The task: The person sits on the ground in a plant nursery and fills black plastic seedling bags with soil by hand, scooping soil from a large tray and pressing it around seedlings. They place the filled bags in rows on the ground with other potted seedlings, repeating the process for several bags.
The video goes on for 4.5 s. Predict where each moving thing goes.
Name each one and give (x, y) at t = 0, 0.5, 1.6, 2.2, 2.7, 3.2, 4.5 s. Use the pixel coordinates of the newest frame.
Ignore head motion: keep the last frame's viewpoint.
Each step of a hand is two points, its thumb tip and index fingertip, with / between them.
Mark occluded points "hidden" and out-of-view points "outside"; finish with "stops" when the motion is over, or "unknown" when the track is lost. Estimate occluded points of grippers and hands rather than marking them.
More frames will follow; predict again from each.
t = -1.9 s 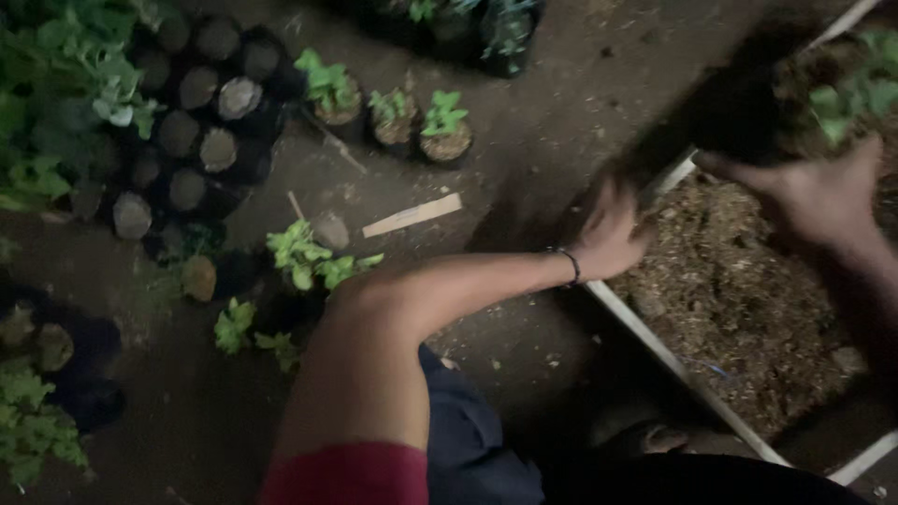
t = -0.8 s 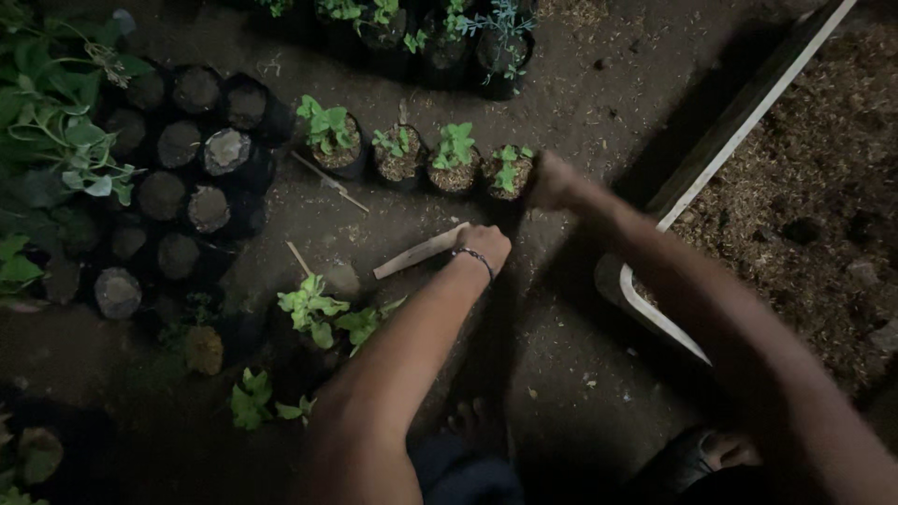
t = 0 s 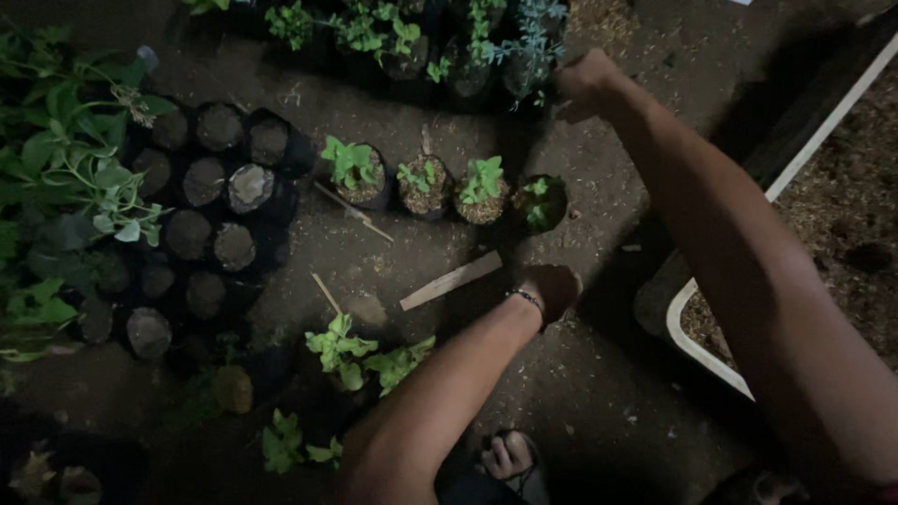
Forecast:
black bag with blue-green seedling: (530, 70) (546, 80) (849, 149) (780, 239) (801, 251) (805, 258) (819, 258)
left hand: (559, 299)/(561, 294) (598, 293)/(600, 283) (879, 225)/(862, 120) (807, 290)/(762, 213) (809, 292)/(782, 219) (816, 306)/(800, 228) (862, 312)/(808, 222)
right hand: (537, 71)/(547, 84) (562, 85)/(585, 90) (807, 286)/(793, 226) (758, 297)/(767, 257) (892, 372)/(875, 353) outside outside

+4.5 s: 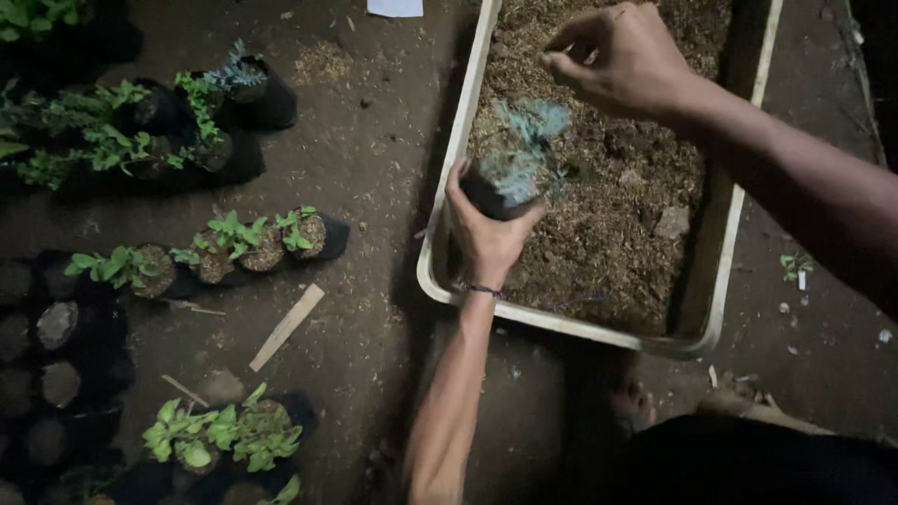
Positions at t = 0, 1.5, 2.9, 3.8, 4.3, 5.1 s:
black bag with blue-green seedling: (505, 180) (462, 166) (312, 246) (187, 325) (179, 330) (179, 330)
left hand: (544, 206)/(462, 158) (506, 187)/(428, 159) (520, 225)/(489, 200) (339, 334)/(345, 327) (297, 290)/(302, 279) (291, 277)/(297, 268)
right hand: (553, 63)/(549, 55) (532, 171)/(488, 147) (363, 280)/(335, 230) (211, 344)/(191, 293) (223, 126)/(226, 115) (259, 74)/(274, 91)

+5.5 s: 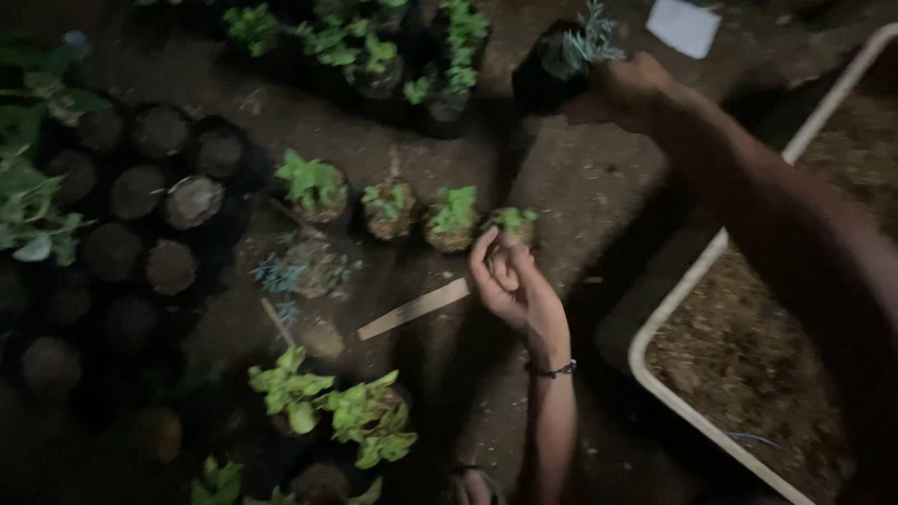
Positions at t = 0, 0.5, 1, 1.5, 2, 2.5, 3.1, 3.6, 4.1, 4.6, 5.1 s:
black bag with blue-green seedling: (561, 70) (781, 248) (774, 268) (778, 293) (762, 294) (763, 293) (774, 296) (768, 295) (765, 286) (790, 291) (816, 286)
left hand: (514, 239)/(497, 226) (801, 313)/(755, 195) (799, 310)/(748, 238) (789, 328)/(742, 257) (757, 329)/(728, 262) (751, 329)/(728, 258) (791, 336)/(733, 260) (774, 335)/(726, 262) (780, 330)/(724, 261) (813, 335)/(743, 258) (768, 335)/(761, 261)
right hand: (565, 92)/(571, 79) (837, 206)/(809, 228) (757, 328)/(738, 288) (728, 350)/(727, 338) (848, 334)/(838, 324) outside/(886, 259) (781, 375)/(761, 354) (841, 368)/(831, 349) (854, 370)/(865, 345) (822, 384)/(804, 313) (792, 332)/(788, 286)

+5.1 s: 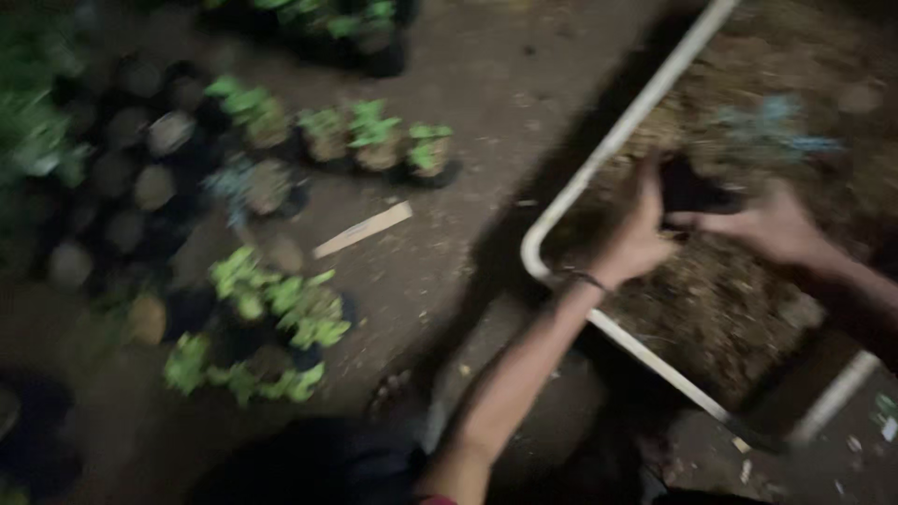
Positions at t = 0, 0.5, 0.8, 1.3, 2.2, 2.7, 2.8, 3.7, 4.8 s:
black bag with blue-green seedling: (713, 175) (623, 85) (372, 196) (318, 189) stops
black bag with sprawling green seedling: (379, 45) (379, 45) (379, 45) (379, 45) (379, 45) (391, 26) (405, 26) (608, 133) (662, 183)
left hand: (675, 231)/(657, 153) (487, 193)/(480, 182) (365, 257)/(370, 239) (357, 249)/(369, 227) (389, 201)/(403, 204) (389, 187)/(404, 189) (391, 171)/(407, 169) (652, 178)/(601, 121) (664, 225)/(627, 146)
right hand: (694, 224)/(703, 187) (587, 185)/(588, 160) (362, 244)/(373, 203) (309, 215)/(327, 159) (382, 26)/(398, 57) (400, 17)/(409, 38) (414, 39)/(428, 48) (670, 192)/(657, 175) (737, 186)/(738, 168)

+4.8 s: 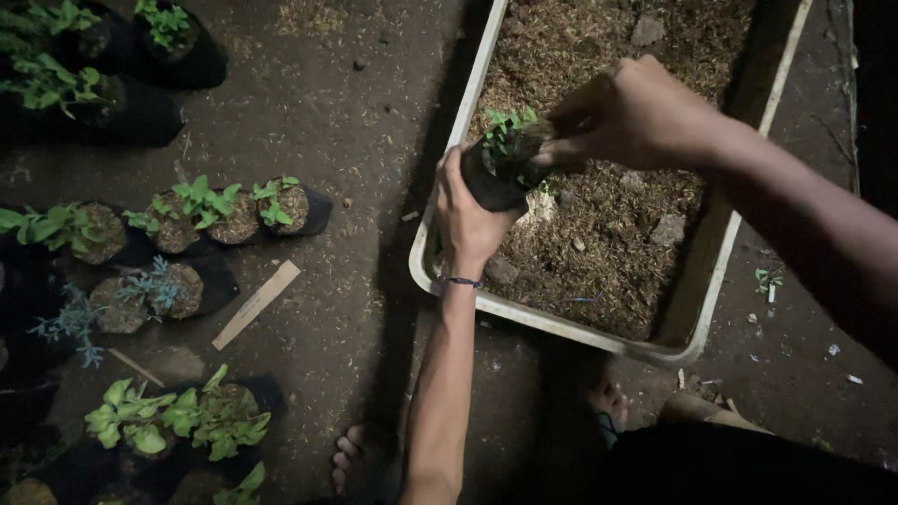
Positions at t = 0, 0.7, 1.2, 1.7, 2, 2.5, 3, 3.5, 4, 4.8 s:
black bag with sprawling green seedling: (502, 166) (499, 160) (502, 167) (506, 168) (501, 174) (491, 168) (491, 179) (483, 158) (462, 175) (259, 263)
left hand: (523, 199)/(458, 142) (526, 190)/(455, 141) (523, 200)/(453, 146) (537, 198)/(471, 144) (538, 201)/(469, 145) (534, 195)/(456, 146) (532, 190)/(453, 142) (530, 197)/(442, 155) (500, 209)/(424, 160) (298, 283)/(245, 307)
right hand: (554, 154)/(553, 134) (535, 265)/(495, 237) (567, 200)/(564, 200) (562, 107)/(550, 94) (514, 172)/(510, 155) (518, 161)/(523, 159) (572, 91)/(575, 43) (552, 132)/(547, 156) (505, 150)/(519, 146) (276, 258)/(300, 234)

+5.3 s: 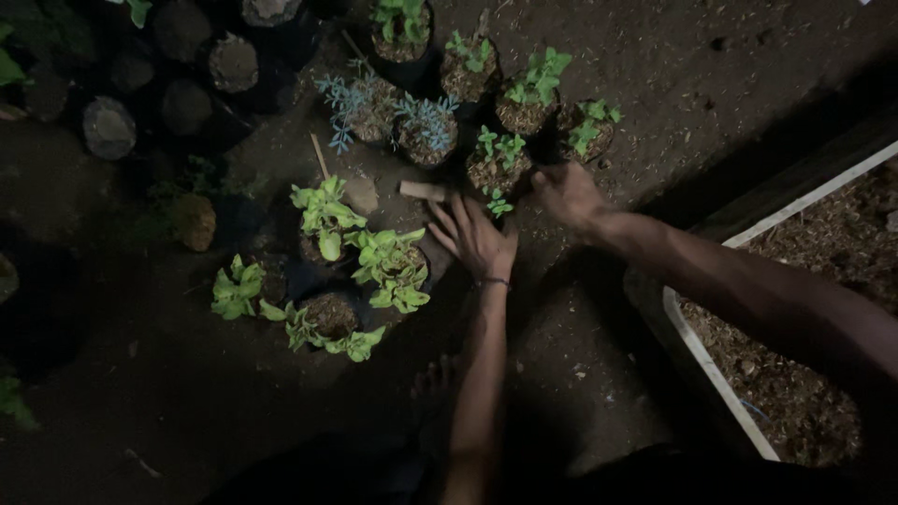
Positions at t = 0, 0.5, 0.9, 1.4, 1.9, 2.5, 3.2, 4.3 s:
black bag with bushy green seedling: outside outside outside outside outside outside (841, 279) (809, 281)
flat wooden slat: (449, 195) (563, 272) (572, 245) stops
left hand: (512, 217)/(464, 197) (627, 316)/(595, 274) (578, 260)/(550, 234) (579, 261)/(541, 233) (585, 259)/(541, 232) (884, 252)/outside (828, 329)/(819, 233) (780, 325)/(774, 231)
right hand: (525, 175)/(523, 182) (516, 190)/(502, 157) outside outside outside outside (745, 422)/(754, 345) outside

